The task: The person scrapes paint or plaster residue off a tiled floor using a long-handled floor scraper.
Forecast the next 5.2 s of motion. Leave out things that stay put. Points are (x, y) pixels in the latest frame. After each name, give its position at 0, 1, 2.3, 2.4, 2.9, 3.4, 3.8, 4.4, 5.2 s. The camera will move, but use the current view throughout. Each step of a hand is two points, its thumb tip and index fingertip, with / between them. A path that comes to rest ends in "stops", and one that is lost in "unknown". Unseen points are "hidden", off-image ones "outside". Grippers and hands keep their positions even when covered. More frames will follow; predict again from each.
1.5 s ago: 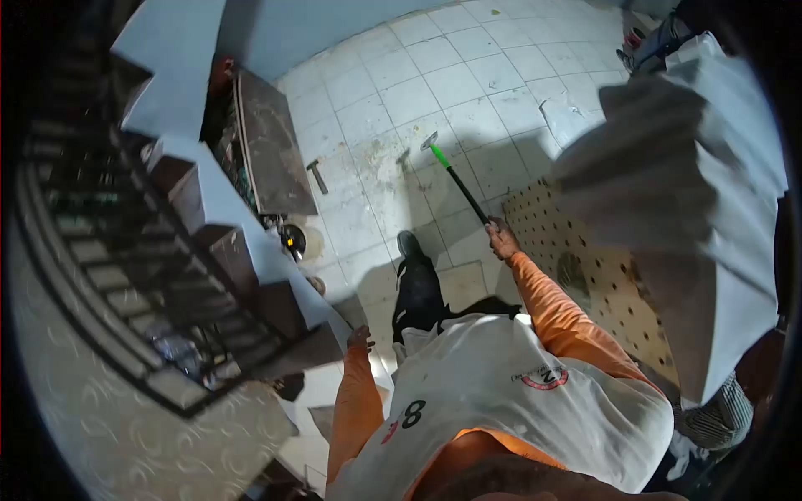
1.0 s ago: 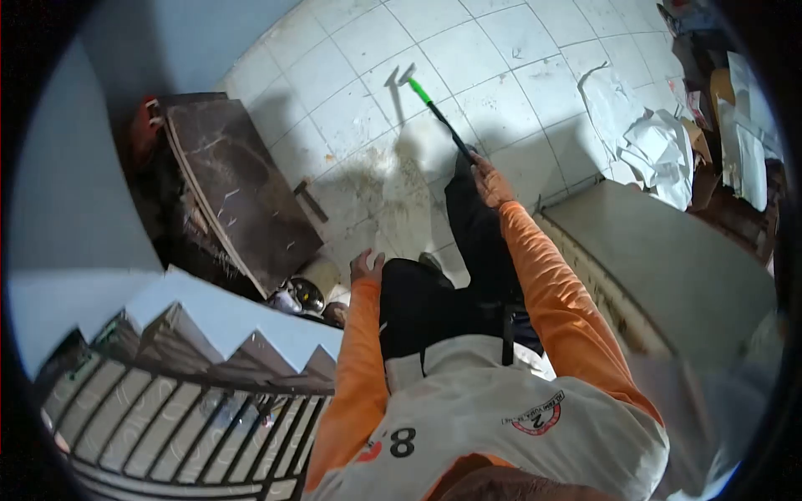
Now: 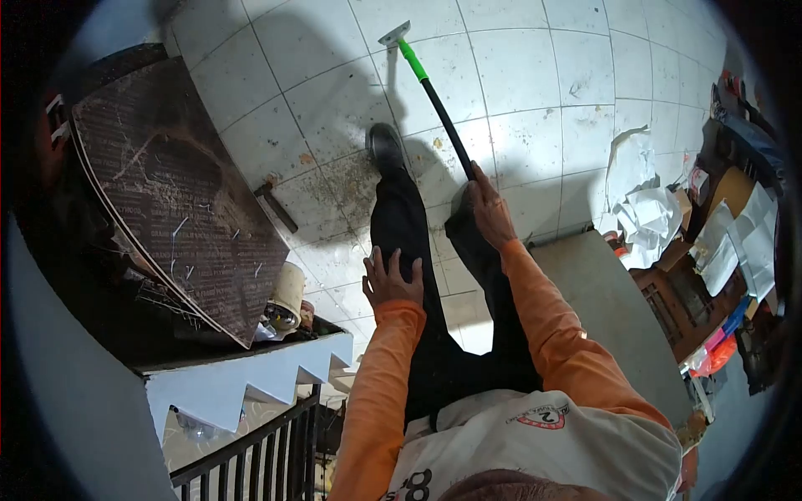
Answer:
long-handled green and black floor scraper: (441, 111) (394, 12) outside outside outside outside outside outside outside
left hand: (419, 262)/(396, 252) (413, 243)/(390, 236) (401, 231)/(379, 224) (396, 229)/(377, 222) unknown
right hand: (474, 182)/(474, 164) (424, 55)/(426, 48) (431, 14)/(434, 10) (438, 28)/(440, 15) (414, 4)/outside (399, 16)/outside outside outside outside

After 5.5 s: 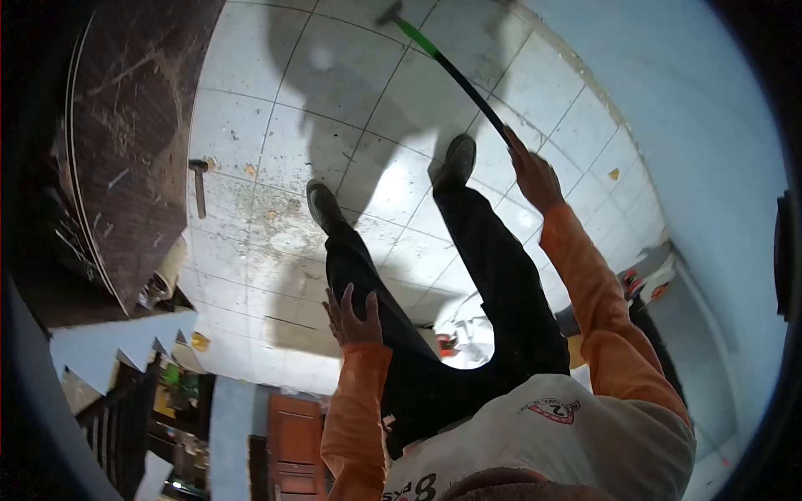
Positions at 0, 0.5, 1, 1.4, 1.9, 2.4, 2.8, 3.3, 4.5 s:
long-handled green and black floor scraper: (465, 84) (500, 82) (514, 43) (529, 25) outside outside outside outside outside
left hand: (374, 296)/(349, 286) (501, 285)/(472, 284) (550, 261)/(527, 267) (575, 237)/(555, 241) (579, 232)/(555, 240) (585, 222)/(562, 234) (585, 218)/(564, 229) (586, 210)/(564, 223) unknown
right hand: (511, 154)/(507, 127) (561, 138)/(549, 114) (573, 95)/(561, 69) (589, 67)/(576, 47) (573, 37)/(559, 17) outside outside outside outside

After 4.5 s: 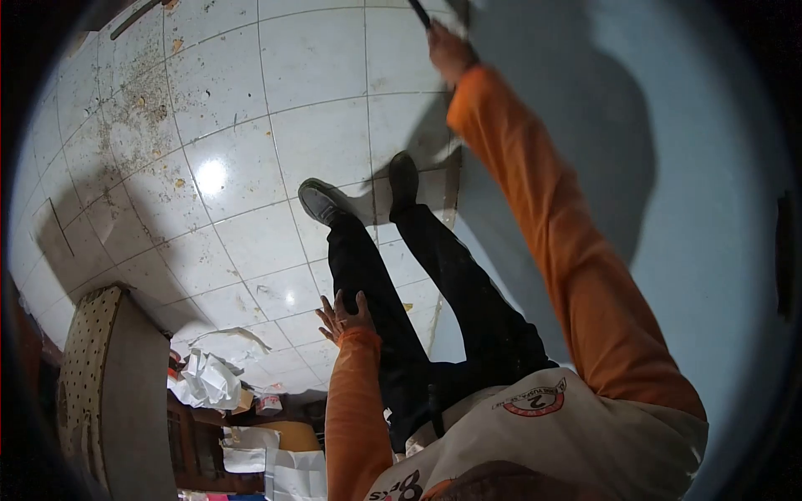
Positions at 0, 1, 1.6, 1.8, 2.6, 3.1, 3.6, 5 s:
long-handled green and black floor scraper: (415, 5) (472, 69) (467, 30) (442, 70) (394, 68) (325, 66) (259, 49) (318, 61)
right hand: (432, 37)/(432, 31) (497, 114)/(499, 98) (487, 77)/(485, 71) (471, 137)/(475, 115) (415, 139)/(423, 109) (347, 140)/(357, 110) (276, 120)/(291, 89) (331, 150)/(348, 122)

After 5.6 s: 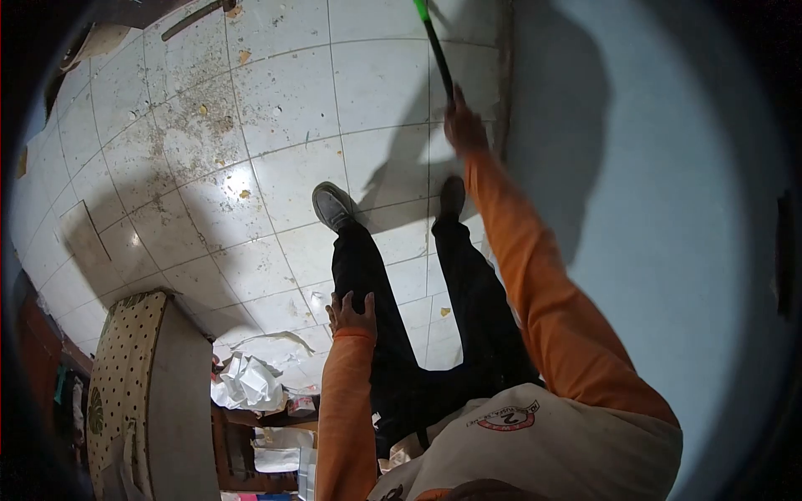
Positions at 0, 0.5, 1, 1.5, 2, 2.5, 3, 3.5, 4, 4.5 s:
long-handled green and black floor scraper: (437, 51) (446, 67) (437, 126) (411, 150) (365, 162) (373, 191) (383, 209) (412, 220) (412, 245) (399, 271)
right hand: (442, 108)/(448, 87) (455, 125)/(465, 105) (440, 202)/(452, 181) (415, 205)/(427, 182) (377, 225)/(389, 199) (383, 258)/(395, 236) (390, 273)/(400, 251) (422, 275)/(426, 257) (419, 301)/(426, 284) (407, 321)/(412, 304)

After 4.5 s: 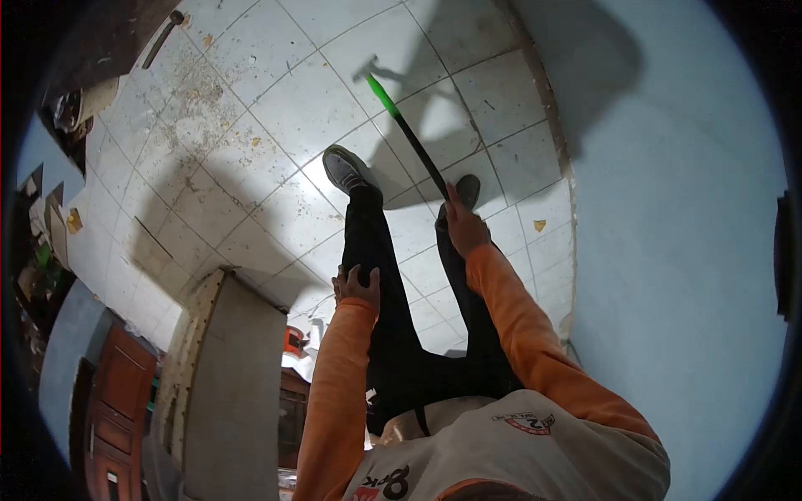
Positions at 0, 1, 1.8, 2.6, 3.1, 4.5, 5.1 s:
long-handled green and black floor scraper: (415, 142) (423, 188) (459, 158) (464, 121) (492, 115) (547, 108) (535, 51)
left hand: (377, 270)/(357, 263) (388, 302)/(371, 295) (394, 302)/(377, 295) (401, 300)/(383, 295) (409, 296)/(391, 292) (450, 286)/(430, 285) unknown
right hand: (449, 206)/(450, 184) (452, 253)/(457, 232) (482, 222)/(488, 202) (491, 181)/(495, 161) (521, 177)/(524, 159) (577, 161)/(576, 144) (558, 97)/(557, 90)

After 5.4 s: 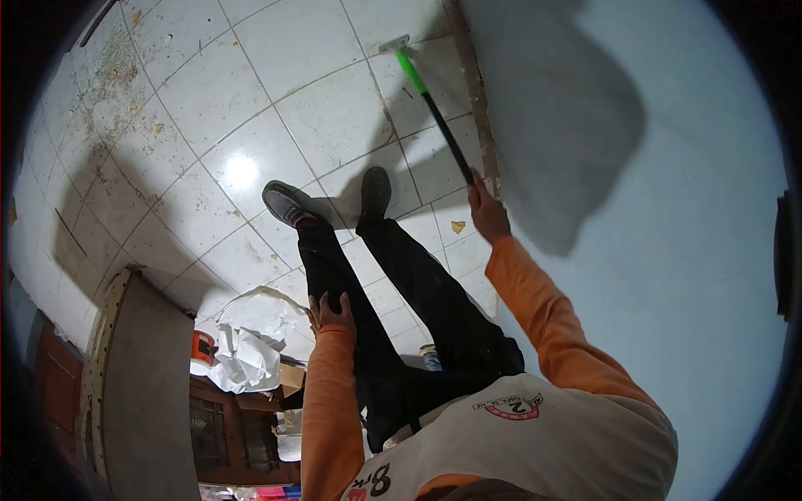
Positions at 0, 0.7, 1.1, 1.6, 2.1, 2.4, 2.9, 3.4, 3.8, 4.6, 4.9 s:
long-handled green and black floor scraper: (442, 125) (431, 126) (443, 212) (446, 220) (468, 193) (476, 202) (492, 160) (492, 165) (472, 179) (450, 196) (453, 229)
right hand: (469, 182)/(474, 162) (458, 186)/(459, 166) (463, 271)/(468, 251) (460, 267)/(464, 250) (479, 238)/(483, 221) (491, 254)/(494, 236) (505, 205)/(506, 194) (506, 206)/(509, 191) (487, 221)/(488, 204) (468, 248)/(473, 229) (471, 284)/(476, 266)

